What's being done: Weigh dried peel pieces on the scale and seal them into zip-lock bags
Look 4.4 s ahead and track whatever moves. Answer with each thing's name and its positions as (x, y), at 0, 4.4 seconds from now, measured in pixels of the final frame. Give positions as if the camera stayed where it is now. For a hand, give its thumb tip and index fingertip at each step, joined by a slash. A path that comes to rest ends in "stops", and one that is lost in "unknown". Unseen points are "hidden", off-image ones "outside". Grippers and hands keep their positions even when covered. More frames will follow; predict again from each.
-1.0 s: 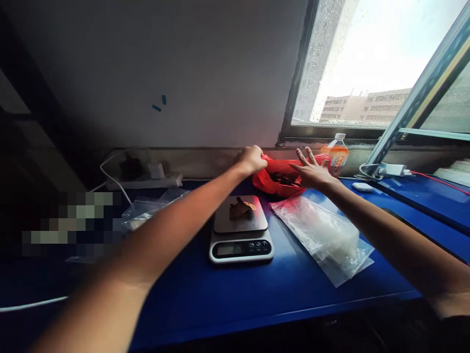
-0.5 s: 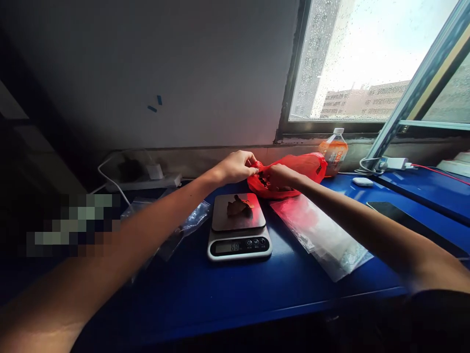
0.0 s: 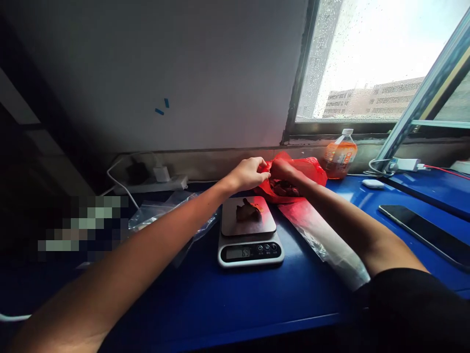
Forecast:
left hand: (268, 176)/(268, 175) (220, 202)/(229, 192)

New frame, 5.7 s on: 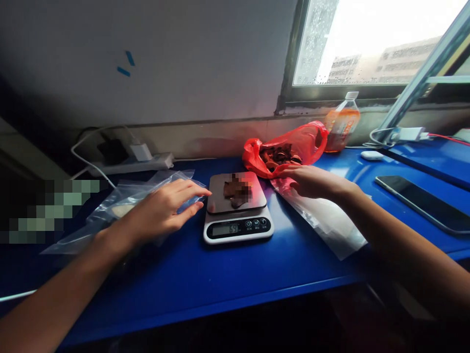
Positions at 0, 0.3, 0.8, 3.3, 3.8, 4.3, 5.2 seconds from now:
red plastic bag of dried peel: (283, 152) (283, 152) (283, 152) hidden hidden (266, 159) (279, 157)
right hand: (290, 182)/(273, 182) (291, 183)/(272, 182) (289, 182)/(274, 180) (276, 195)/(276, 195) (275, 193)/(274, 192) (282, 159)/(282, 161) (248, 201)/(241, 203)

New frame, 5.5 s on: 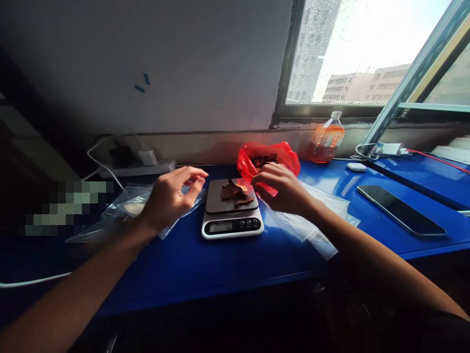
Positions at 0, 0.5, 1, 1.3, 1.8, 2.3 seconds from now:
left hand: (203, 178)/(207, 175) (200, 185)/(207, 185) (206, 192)/(212, 193) (207, 193)/(214, 195) (208, 195)/(214, 196) (208, 197)/(218, 200)
right hand: (258, 186)/(253, 190) (280, 180)/(285, 185) (279, 191)/(275, 193) (272, 188)/(271, 189) (255, 198)/(250, 200) (250, 199)/(248, 201)

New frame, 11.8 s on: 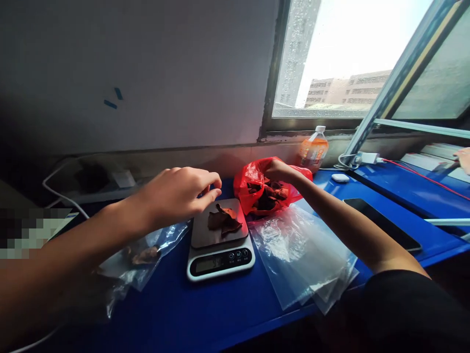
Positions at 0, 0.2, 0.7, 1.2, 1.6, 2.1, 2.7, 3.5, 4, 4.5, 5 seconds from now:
small dried peel piece: hidden (267, 179) (227, 232) (241, 230) (241, 230) (241, 230) (243, 228) hidden hidden hidden hidden
left hand: (216, 192)/(216, 193) (218, 197)/(221, 195) (191, 227)/(195, 230) (200, 239)/(204, 241) (197, 237)/(202, 237) (155, 211)/(162, 212) (166, 215)/(171, 215) (172, 219)/(174, 218) (172, 218)/(173, 219) (175, 220)/(178, 219) (177, 222)/(179, 223)

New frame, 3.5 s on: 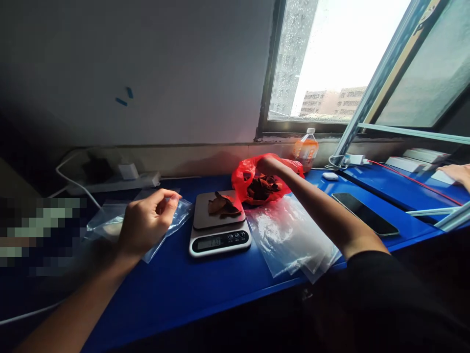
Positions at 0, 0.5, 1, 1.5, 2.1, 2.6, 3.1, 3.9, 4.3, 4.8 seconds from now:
clear zip-lock bag: hidden hidden hidden (285, 238) (285, 238) (285, 238) (289, 237) (155, 257) (156, 282) (155, 227)
left hand: (178, 200)/(179, 202) (177, 199)/(177, 203) (181, 201)/(182, 203) (182, 203)/(183, 206) (185, 205)/(187, 207) (182, 204)/(184, 206) (197, 202)/(202, 194) (195, 211)/(192, 221) (184, 230)/(176, 235) (132, 185)/(162, 160)

